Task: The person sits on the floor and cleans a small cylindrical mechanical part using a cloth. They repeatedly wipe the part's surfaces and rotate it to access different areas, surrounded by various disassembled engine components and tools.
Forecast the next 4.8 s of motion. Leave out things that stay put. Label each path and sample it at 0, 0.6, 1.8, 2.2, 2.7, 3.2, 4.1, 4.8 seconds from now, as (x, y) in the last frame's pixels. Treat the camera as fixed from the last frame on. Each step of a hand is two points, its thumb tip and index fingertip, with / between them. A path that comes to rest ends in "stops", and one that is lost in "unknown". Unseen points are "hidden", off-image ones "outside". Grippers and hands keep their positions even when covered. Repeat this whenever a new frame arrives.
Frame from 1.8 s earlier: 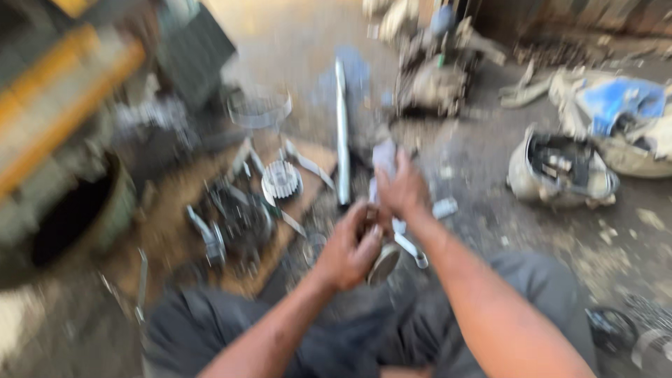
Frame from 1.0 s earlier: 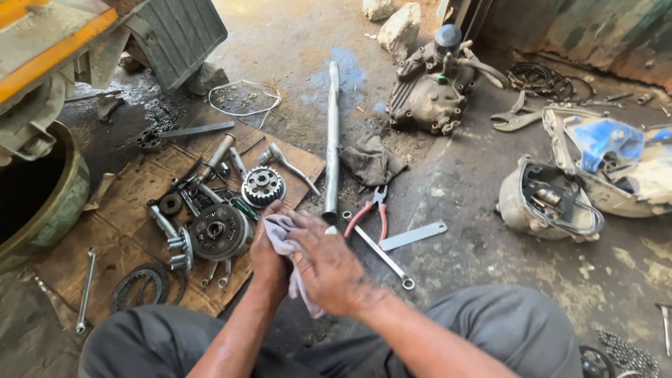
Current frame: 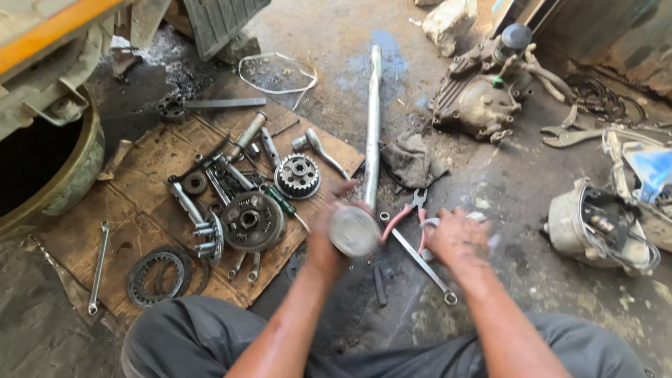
small cylindrical metal piston: (354, 231) (351, 222) (364, 238) (354, 237) (363, 245) (359, 237) (363, 243) (365, 241)
pale lavender cloth: (452, 229) (467, 239) stops
small dark strip of sandpaper: (380, 283) hidden hidden hidden hidden (387, 227) (391, 259) hidden
left hand: (337, 202)/(352, 187) (327, 194)/(354, 202) (344, 214)/(364, 213) (337, 218)/(357, 216) (341, 225)/(360, 223) (334, 218)/(356, 215) (343, 211)/(367, 220) (347, 219)/(367, 229)
right hand: (421, 223)/(437, 211) (415, 235)/(416, 223) (384, 235)/(394, 254) (375, 231)/(382, 245) (390, 229)/(393, 240) (386, 226)/(387, 235) (386, 247)/(383, 236) (372, 250)/(370, 247)

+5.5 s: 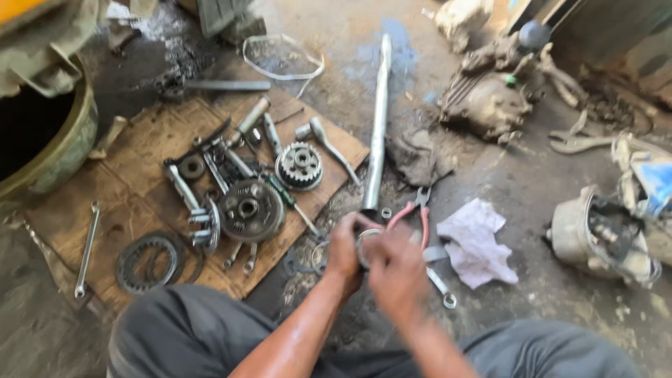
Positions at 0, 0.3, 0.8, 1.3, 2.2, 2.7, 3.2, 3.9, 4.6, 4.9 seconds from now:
left hand: (353, 216)/(375, 228) (351, 210)/(376, 223) (344, 202)/(370, 217) (346, 210)/(366, 224) (347, 207)/(370, 222) (349, 211)/(366, 219) (348, 205)/(368, 218) (344, 213)/(364, 224) (347, 215)/(369, 227) (346, 208)/(369, 220)
right hand: (376, 248)/(371, 243) (362, 259)/(362, 249) (363, 254)/(361, 249) (377, 241)/(372, 240) (360, 259)/(358, 248) (362, 254)/(361, 243) (370, 252)/(366, 244) (359, 259)/(360, 254) (366, 252)/(362, 246) (367, 252)/(367, 252)

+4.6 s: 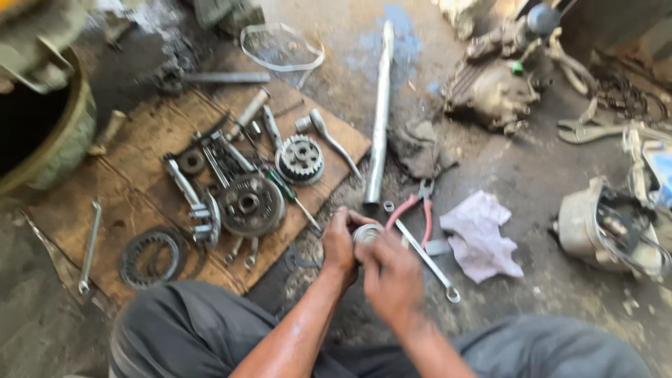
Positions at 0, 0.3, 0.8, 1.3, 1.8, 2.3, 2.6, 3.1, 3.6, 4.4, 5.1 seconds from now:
small cylindrical metal piston: (366, 238) (369, 235) (362, 233) (363, 229) (365, 234) (362, 232) (362, 229) (359, 229) (371, 242) (369, 239) (353, 223)
small dark strip of sandpaper: (357, 248) (357, 248) (357, 248) (373, 234) (372, 238) (371, 242) (370, 245) (407, 239) hidden hidden (363, 245)
left hand: (347, 212)/(369, 224) (345, 204)/(369, 217) (330, 200)/(359, 207) (347, 205)/(374, 208) (345, 213)/(365, 217) (347, 210)/(364, 216) (357, 206)/(373, 210) (338, 201)/(360, 205) (358, 222)/(371, 225) (355, 203)/(374, 212) (331, 201)/(351, 201)
right hand: (365, 250)/(361, 243) (367, 249)/(367, 249) (359, 253)/(361, 247) (372, 236)/(373, 229) (372, 237)/(378, 241) (370, 235)/(377, 239) (366, 242)/(375, 242) (389, 235)/(389, 233) (384, 225)/(388, 230) (409, 216)/(407, 218) (368, 256)/(371, 245)

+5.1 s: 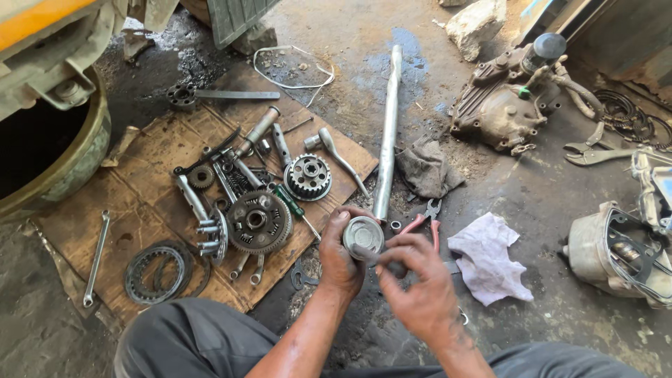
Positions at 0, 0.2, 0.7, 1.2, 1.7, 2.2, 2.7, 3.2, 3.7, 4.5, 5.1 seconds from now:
small cylindrical metal piston: (363, 237) (368, 237) (375, 243) (371, 247) (372, 249) (365, 245) (366, 241) hidden hidden hidden (381, 249)
pale lavender cloth: (488, 258) (488, 258) (488, 258) (488, 258) (488, 258) (488, 258) (482, 253) (409, 270) (362, 286) (358, 277) (447, 305)
small dark strip of sandpaper: (374, 259) (377, 260) (399, 240) (394, 248) hidden hidden hidden hidden hidden hidden hidden
left hand: (342, 214)/(362, 215) (347, 215)/(367, 216) (358, 221)/(372, 220) (358, 230)/(371, 232) (358, 228)/(374, 230) (352, 225)/(367, 226) (350, 214)/(371, 219) (396, 252)/(409, 245) (365, 222)/(383, 225) (373, 232)/(373, 223) (365, 230)/(369, 214)
right hand: (378, 271)/(382, 260) (370, 269)/(383, 260) (393, 247)/(393, 235) (386, 244)/(390, 245) (386, 258)/(390, 259) (375, 271)/(374, 269) (473, 265)/(510, 250) (421, 233)/(433, 220) (376, 257)/(384, 233) (384, 260)/(393, 240) (457, 251)/(462, 233)

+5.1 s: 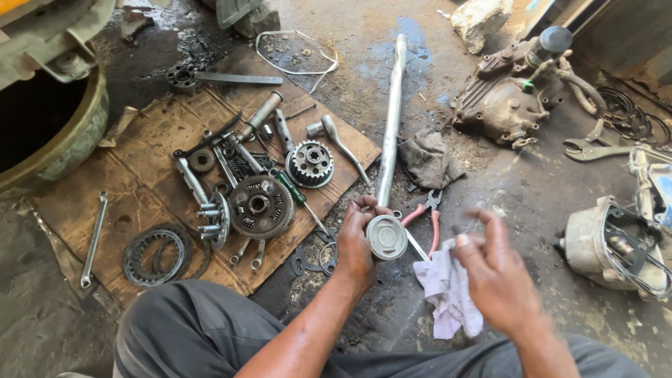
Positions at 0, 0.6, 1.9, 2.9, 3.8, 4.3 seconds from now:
small cylindrical metal piston: (385, 237) (384, 243) (382, 246) (386, 255) (385, 251) (388, 248)
left hand: (370, 217)/(374, 202) (365, 212)/(388, 219) (376, 217)/(392, 232) (385, 210)/(403, 219) (376, 216)/(390, 229) (378, 216)/(391, 226)
right hand: (462, 239)/(466, 222) (395, 243)/(398, 234) (386, 256)/(381, 245) (388, 261)/(388, 251) (387, 254)/(385, 241) (392, 250)/(389, 237)

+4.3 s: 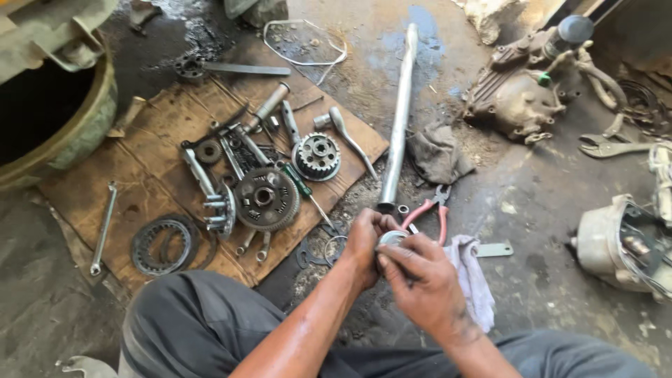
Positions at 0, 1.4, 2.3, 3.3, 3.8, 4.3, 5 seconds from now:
small cylindrical metal piston: (392, 245) (389, 242) (395, 244) (383, 235) (378, 231) (376, 233) (383, 229)
small dark strip of sandpaper: hidden (383, 256) (406, 230) hidden hidden hidden (399, 235)
left hand: (383, 213)/(395, 223) (382, 209)/(400, 221) (378, 209)/(394, 218) (367, 200)/(385, 210) (365, 202)/(384, 209) (368, 203)/(386, 210) (359, 198)/(380, 203)
right hand: (396, 247)/(393, 234) (388, 253)/(388, 247) (409, 234)/(406, 222) (386, 251)/(379, 235) (384, 253)/(377, 235) (389, 255)/(379, 236) (409, 255)/(400, 236)

